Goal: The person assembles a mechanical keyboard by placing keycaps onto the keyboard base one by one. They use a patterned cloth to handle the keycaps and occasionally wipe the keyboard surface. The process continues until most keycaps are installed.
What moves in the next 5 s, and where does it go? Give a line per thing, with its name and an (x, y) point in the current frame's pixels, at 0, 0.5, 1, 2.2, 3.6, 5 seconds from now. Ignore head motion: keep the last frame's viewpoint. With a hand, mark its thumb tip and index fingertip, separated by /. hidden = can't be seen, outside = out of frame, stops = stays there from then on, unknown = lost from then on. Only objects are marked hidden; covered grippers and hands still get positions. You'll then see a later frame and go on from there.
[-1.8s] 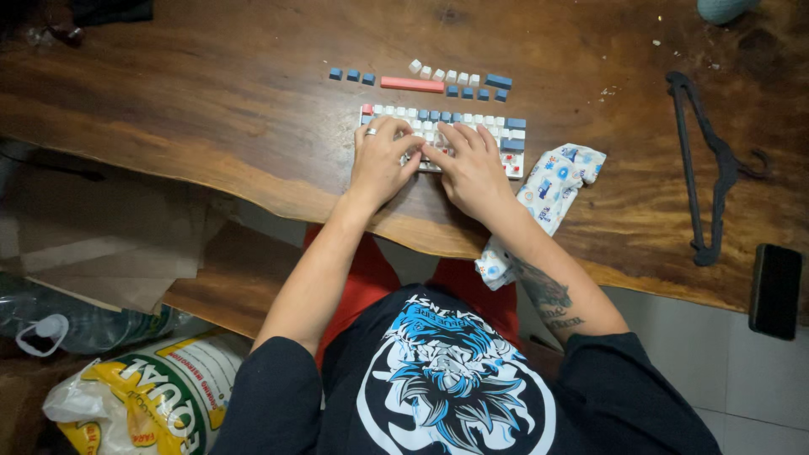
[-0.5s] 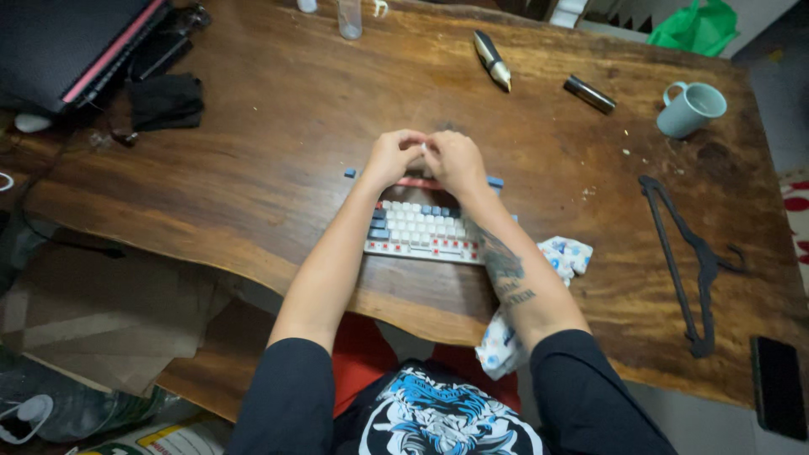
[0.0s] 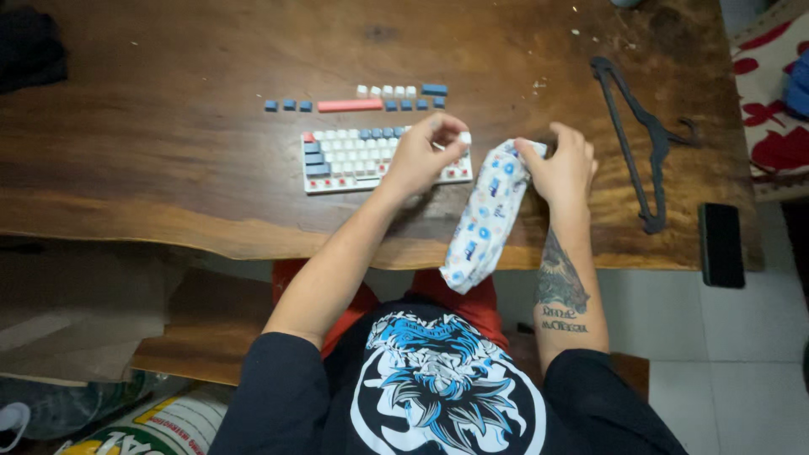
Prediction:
white cloth with blue pattern: (488, 215) (471, 238) (463, 249) stops
white keycap: (465, 138) (457, 164) (449, 190) hidden hidden hidden
left hand: (464, 144)/(462, 134) (462, 181)/(462, 167) (443, 191)/(448, 174) (447, 200)/(447, 184) (387, 174)/(385, 163) (357, 77)/(358, 74)
right hand: (516, 147)/(544, 130) (472, 194)/(472, 176) (456, 196)/(456, 184) (458, 197)/(482, 150) (464, 190)/(463, 153) (366, 80)/(368, 75)

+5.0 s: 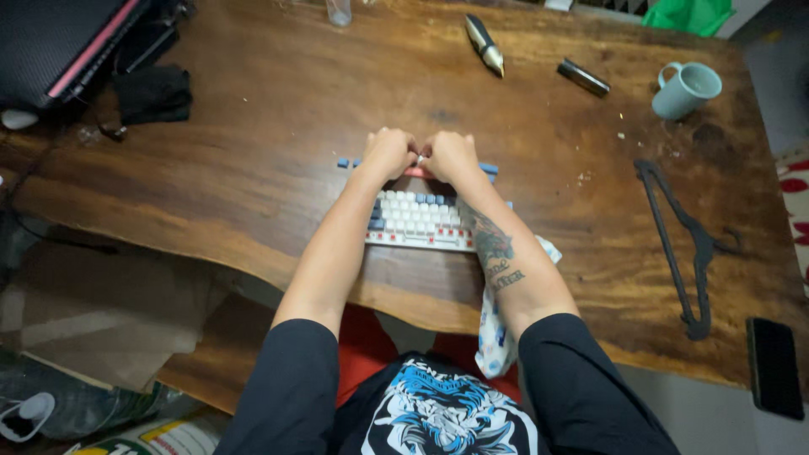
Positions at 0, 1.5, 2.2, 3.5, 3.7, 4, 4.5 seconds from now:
white cloth with blue pattern: (496, 322) (510, 333) (520, 340) (535, 339) (539, 353) (526, 344) (526, 344)
white keycap: (420, 159) (510, 273) hidden hidden hidden hidden hidden
left hand: (414, 156)/(415, 153) (507, 275)/(510, 264) (503, 271)/(513, 260) (494, 272)/(495, 258) (449, 252)/(451, 241) (439, 247)/(438, 238) (437, 247)/(437, 235)
right hand: (422, 160)/(424, 156) (521, 284)/(518, 267) (517, 278)/(519, 261) (547, 280)/(548, 261) (520, 274)/(516, 248) (463, 266)/(447, 244) (457, 260)/(443, 244)

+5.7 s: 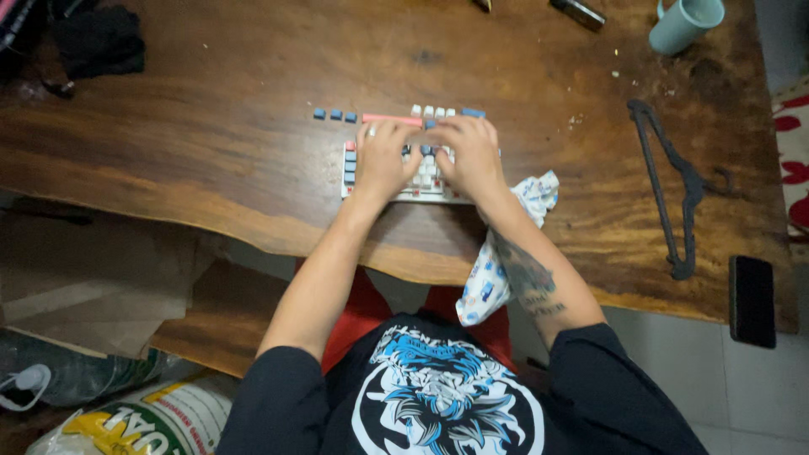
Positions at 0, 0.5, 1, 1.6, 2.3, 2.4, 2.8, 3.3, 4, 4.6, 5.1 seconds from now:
white cloth with blue pattern: (498, 259) (498, 259) (498, 259) (532, 246) (527, 247) (528, 248) (531, 247) (534, 254) (530, 259) stops
white keycap: (416, 111) (416, 103) (456, 94) (523, 199) (514, 197) (515, 197) (515, 198) (515, 201) (518, 204) hidden hidden
left hand: (418, 148)/(418, 131) (409, 99)/(412, 101) (459, 98)/(459, 89) (522, 204)/(523, 193) (510, 199)/(516, 186) (506, 200)/(513, 188) (507, 199)/(516, 192) (508, 201)/(517, 192) (516, 209)/(517, 196) (440, 183)/(441, 173) (434, 185)/(436, 172)
right hand: (439, 153)/(433, 136) (415, 105)/(422, 100) (462, 104)/(463, 89) (540, 202)/(547, 196) (521, 202)/(527, 193) (522, 202)/(526, 190) (521, 207)/(522, 198) (520, 207)/(524, 198) (525, 212)/(528, 205) (461, 208)/(454, 182) (456, 197)/(441, 179)

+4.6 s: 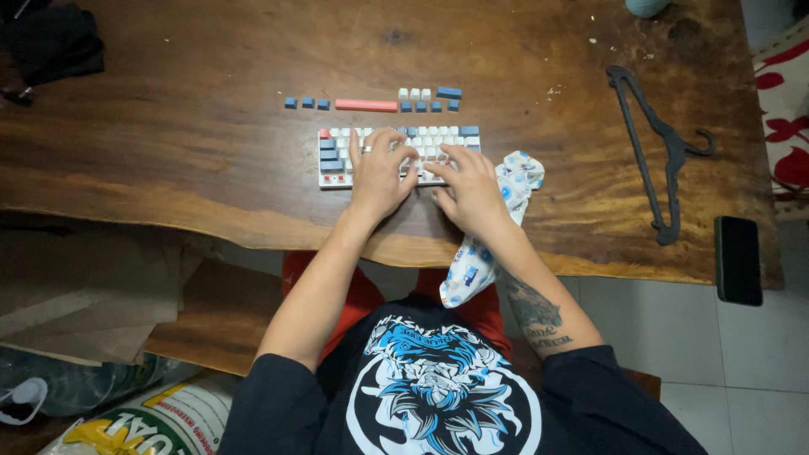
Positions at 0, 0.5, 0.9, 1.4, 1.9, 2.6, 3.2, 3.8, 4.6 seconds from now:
white cloth with blue pattern: (493, 240) (493, 240) (493, 240) (493, 240) (493, 240) (490, 243) (482, 246) stops
white keycap: (403, 94) (403, 94) (403, 94) (396, 89) (421, 85) (498, 188) hidden hidden hidden
left hand: (415, 169)/(414, 159) (409, 172)/(409, 158) (397, 125)/(394, 110) (391, 90)/(393, 86) (428, 86)/(426, 74) (497, 191)/(498, 179) (492, 190)/(494, 177) (429, 175)/(426, 165) (422, 179)/(420, 170)
right hand: (437, 194)/(427, 168) (432, 183)/(415, 165) (417, 131)/(414, 114) (397, 89)/(399, 84) (424, 90)/(423, 79) (504, 195)/(507, 184) (498, 194)/(500, 182) (484, 178)/(482, 161) (443, 185)/(427, 172)

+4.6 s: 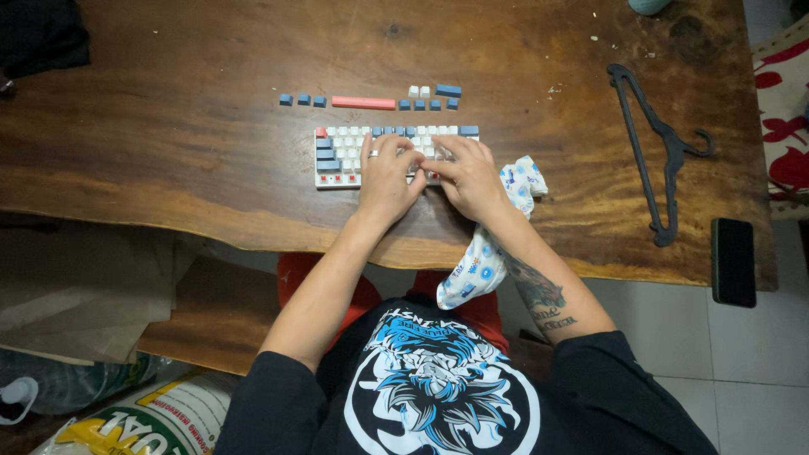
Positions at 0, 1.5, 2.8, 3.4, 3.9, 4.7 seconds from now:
white cloth with blue pattern: (487, 246) (487, 246) (536, 192) (537, 195) (537, 186) (501, 171)
white keycap: (413, 91) (415, 92) (522, 155) (521, 159) (443, 163) hidden
left hand: (422, 172)/(419, 163) (410, 97)/(413, 82) (524, 163)/(523, 152) (518, 168)/(528, 161) (450, 178)/(450, 163) (430, 168)/(432, 158)
right hand: (442, 179)/(426, 165) (438, 91)/(437, 78) (530, 164)/(537, 149) (532, 173)/(534, 164) (547, 169)/(559, 153) (447, 175)/(438, 164)

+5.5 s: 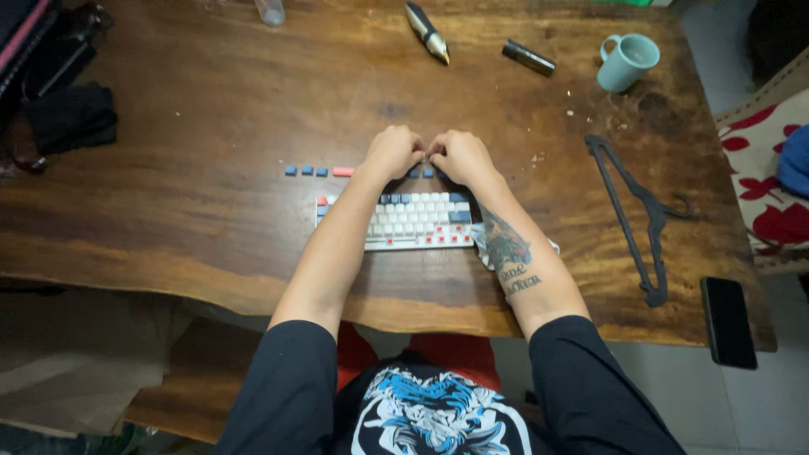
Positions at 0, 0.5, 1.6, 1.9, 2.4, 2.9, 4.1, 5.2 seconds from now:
white cloth with blue pattern: (484, 246) (484, 246) (543, 266) (543, 263) (539, 257) (551, 278) (551, 278) (514, 293)
white keycap: (426, 154) (456, 163) (495, 246) (494, 244) (489, 246) hidden hidden hidden
wide blue keycap: (446, 165) (446, 165) (446, 165) (446, 165) (446, 165) (446, 165) (444, 154) (474, 233)
left hand: (421, 156)/(422, 153) (456, 170)/(453, 159) (497, 252)/(503, 234) (494, 252)/(502, 237) (490, 253)/(495, 240) (447, 234)/(449, 222) (429, 153)/(429, 148) (480, 241)/(480, 230)
right hand: (434, 159)/(431, 155) (483, 209)/(486, 195) (502, 258)/(503, 248) (509, 258)/(509, 247) (501, 261)/(502, 254) (481, 251)/(471, 230) (455, 160)/(455, 147) (492, 245)/(488, 232)

